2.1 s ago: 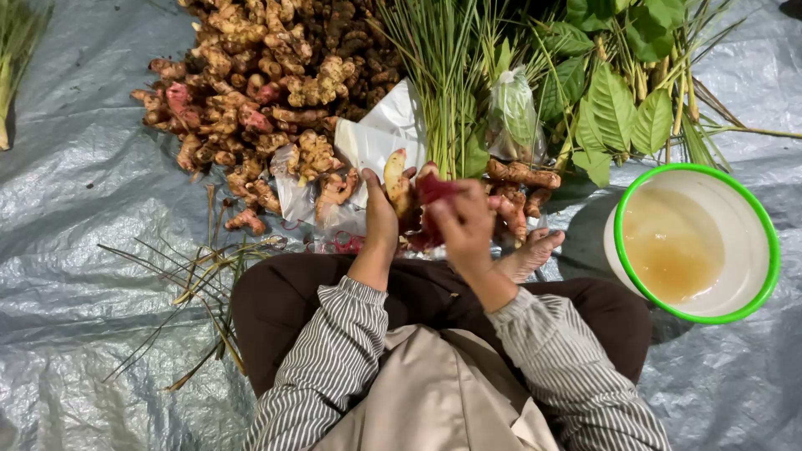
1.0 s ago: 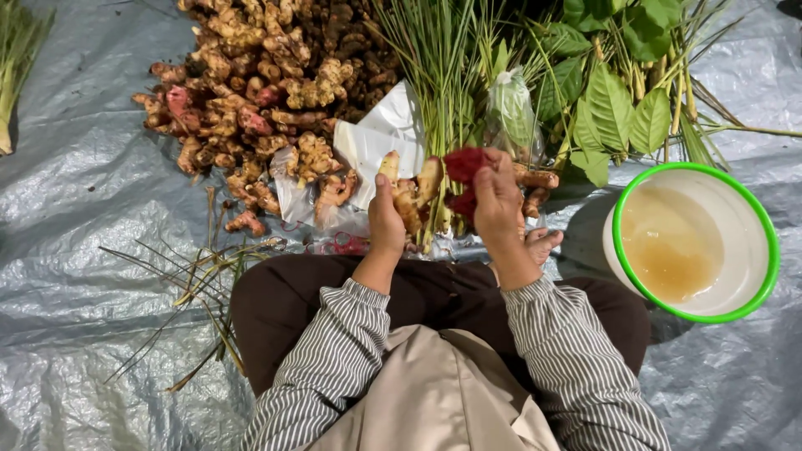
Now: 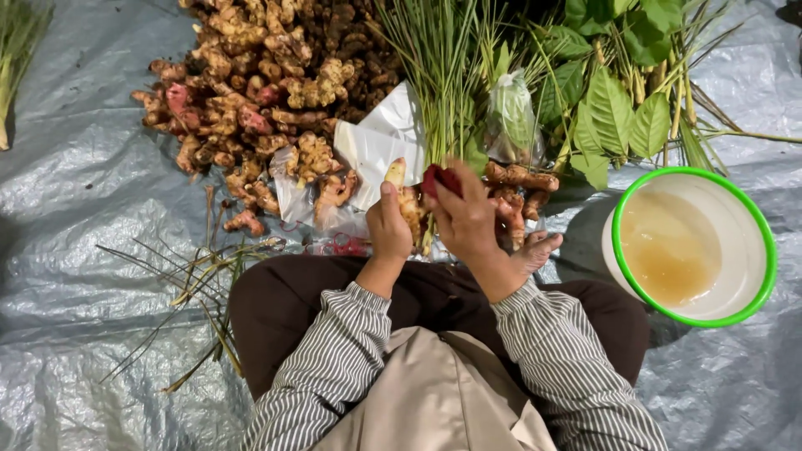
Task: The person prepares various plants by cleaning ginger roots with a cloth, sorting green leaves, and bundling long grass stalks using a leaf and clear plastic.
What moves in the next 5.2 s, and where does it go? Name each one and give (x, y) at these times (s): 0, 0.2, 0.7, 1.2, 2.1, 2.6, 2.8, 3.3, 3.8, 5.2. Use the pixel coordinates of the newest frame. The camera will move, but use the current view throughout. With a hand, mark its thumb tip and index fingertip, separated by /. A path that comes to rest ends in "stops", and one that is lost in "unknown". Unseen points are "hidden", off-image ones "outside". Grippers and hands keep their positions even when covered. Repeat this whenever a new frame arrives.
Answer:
pale branched ginger root: (409, 200) (404, 197) (400, 189) (396, 188) (400, 199) (411, 194) (418, 210) (429, 225) (428, 209) (442, 194)
dark red cloth: (440, 183) (426, 195) (411, 231) (405, 232) (419, 206) (449, 212) (443, 200) (446, 197) (463, 197) (451, 222)
left hand: (387, 188)/(415, 207) (383, 189)/(410, 204) (368, 184)/(400, 196) (368, 184)/(399, 189) (385, 179)/(402, 182) (405, 174)/(419, 176) (420, 183)/(432, 190) (432, 202)/(434, 203) (418, 193)/(436, 208) (437, 190)/(430, 209)
right hand: (428, 194)/(432, 179) (421, 211)/(420, 193) (411, 226)/(409, 217) (405, 233)/(404, 223) (416, 213)/(411, 192) (471, 193)/(442, 192) (438, 206)/(425, 184) (433, 200)/(450, 192) (453, 194)/(456, 178) (435, 220)/(447, 209)

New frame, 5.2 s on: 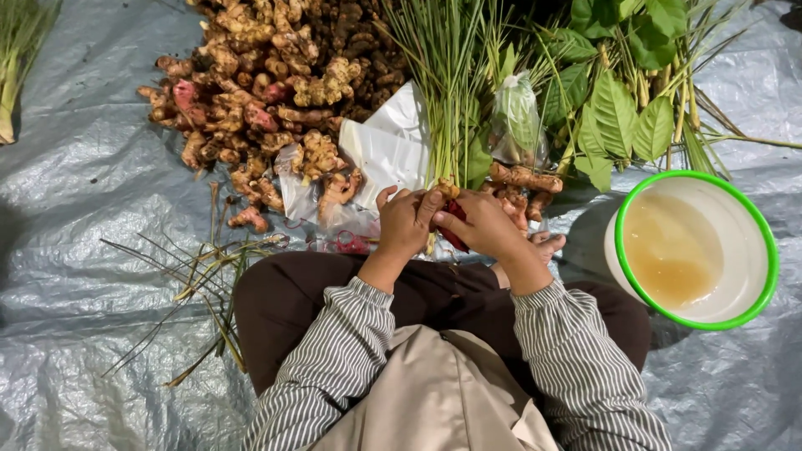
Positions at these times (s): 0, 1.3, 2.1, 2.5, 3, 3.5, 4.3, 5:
pale branched ginger root: (445, 195) (455, 225) (455, 221) (415, 189) (432, 190) (422, 188) (445, 214) (461, 231)
dark red cloth: (454, 223) (453, 210) (479, 196) (437, 201) (447, 211) (439, 205) (469, 186) (463, 186)
left hand: (440, 191)/(433, 210) (456, 222)/(438, 220) (452, 219)/(437, 218) (407, 178)/(412, 211) (431, 187)/(419, 212) (416, 177)/(408, 207) (426, 181)/(428, 224) (449, 201)/(440, 230)
right hand: (438, 221)/(450, 210) (450, 214)/(451, 206) (470, 176)/(462, 174) (421, 220)/(431, 177) (441, 195)/(449, 200) (431, 233)/(437, 189) (469, 177)/(465, 170) (458, 180)/(462, 172)

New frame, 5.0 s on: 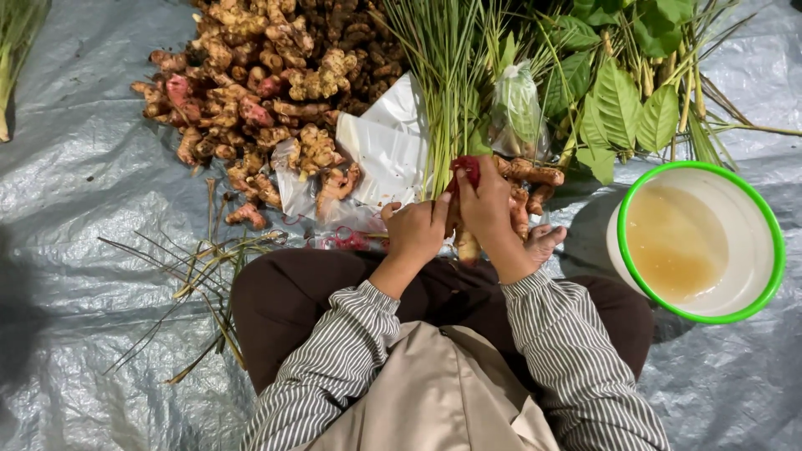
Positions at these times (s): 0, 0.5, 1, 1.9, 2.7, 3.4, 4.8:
pale branched ginger root: (460, 225) (450, 207) (452, 218) (444, 206) (446, 219) (446, 205) (438, 196)
dark red cloth: (462, 179) (471, 171) (460, 184) (448, 178) (455, 187) (502, 164) (462, 183)
left hand: (448, 195)/(439, 224) (435, 187)/(423, 212) (444, 190)/(430, 205) (437, 184)/(420, 201) (443, 192)/(426, 207) (440, 188)/(421, 202) (426, 192)/(431, 172)
right hand: (457, 173)/(461, 165) (481, 168)/(482, 160) (453, 179)/(456, 178) (448, 177)/(448, 171) (445, 182)/(456, 179) (533, 141)/(516, 155) (447, 180)/(455, 167)

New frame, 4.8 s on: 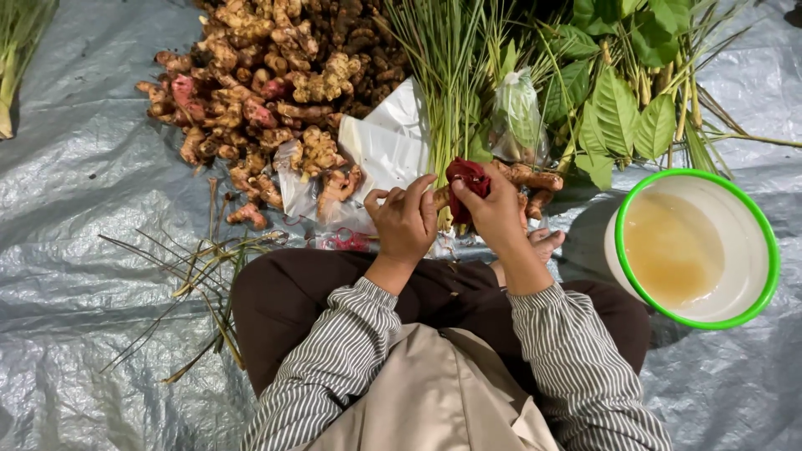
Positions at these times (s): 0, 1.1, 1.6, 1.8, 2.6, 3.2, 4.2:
pale branched ginger root: (441, 198) (436, 182) (448, 196) (441, 187) (439, 187) (441, 182) (447, 192)
dark red cloth: (465, 185) (473, 168) (473, 185) (468, 180) (506, 169) (466, 194) (463, 196)
left hand: (430, 194)/(434, 174) (427, 187)/(412, 167) (445, 202)/(438, 189) (447, 201)/(440, 185) (433, 181)/(408, 157) (412, 175)/(405, 169) (452, 207)/(430, 201)
right hand: (450, 183)/(459, 170) (481, 164)/(454, 163) (483, 166)/(477, 168) (476, 164)/(471, 168) (532, 151)/(524, 147) (454, 182)/(467, 159) (447, 183)/(456, 173)

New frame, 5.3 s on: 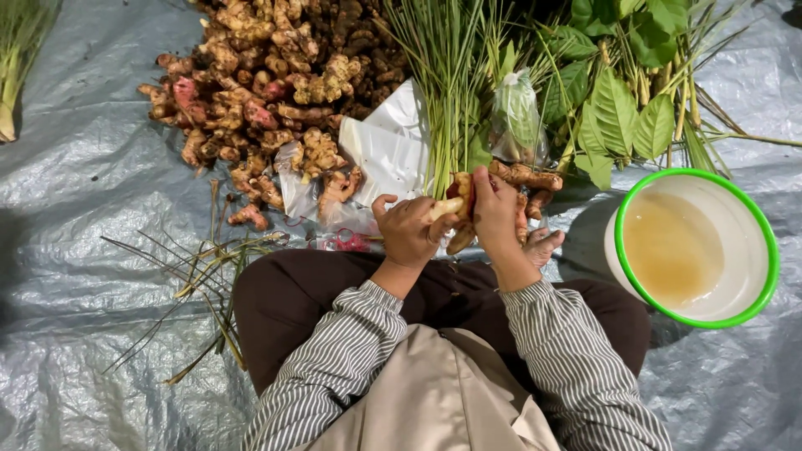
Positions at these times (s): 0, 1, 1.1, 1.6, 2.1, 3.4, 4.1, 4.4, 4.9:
pale branched ginger root: (456, 210) (460, 211) (466, 215) (433, 188) (440, 191) (420, 182) (445, 204) (462, 222) (481, 232)
dark red cloth: (459, 193) (469, 198) (477, 197) (456, 199) (478, 192) (470, 179) (463, 176) (476, 183) (482, 199)
left hand: (458, 221)/(434, 209) (451, 210)/(437, 210) (454, 213)/(442, 212) (400, 187)/(412, 202) (399, 185)/(416, 202) (377, 181)/(403, 191) (432, 198)/(427, 210) (446, 201)/(443, 219) (452, 208)/(449, 230)
right hand: (476, 170)/(467, 195) (476, 168)/(474, 174) (487, 165)/(477, 175) (446, 190)/(446, 186) (502, 161)/(481, 172) (475, 180)/(483, 149) (448, 184)/(458, 152) (466, 170)/(472, 174) (490, 168)/(491, 191)

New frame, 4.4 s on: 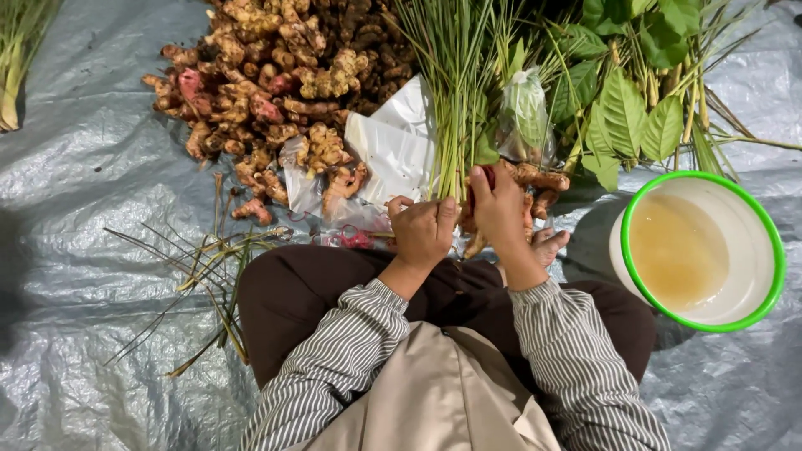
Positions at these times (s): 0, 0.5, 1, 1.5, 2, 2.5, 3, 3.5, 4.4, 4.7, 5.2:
pale branched ginger root: (469, 220) (487, 232) (428, 178) (449, 189) (431, 179) (413, 170) (439, 181) (425, 175) (431, 179) stops
dark red cloth: (482, 182) (488, 198) (449, 190) (476, 191) (460, 192) (439, 191) (474, 183) (450, 180) (448, 176) (458, 180) (448, 189)
left hand: (453, 199)/(449, 218) (459, 206)/(455, 228) (393, 176)/(415, 195) (420, 190)/(431, 205) (387, 177)/(410, 194) (374, 181)/(402, 193) (407, 189)/(421, 197) (389, 181)/(410, 195) (401, 181)/(418, 194) stops
right hand: (473, 169)/(479, 173) (497, 166)/(497, 190) (434, 201)/(453, 170) (480, 174)/(474, 177) (465, 183)/(457, 168) (434, 209)/(435, 177) (478, 180)/(477, 177) (440, 203)/(452, 167) (439, 216)/(453, 153) (450, 184)/(470, 147) (428, 208)/(455, 151)

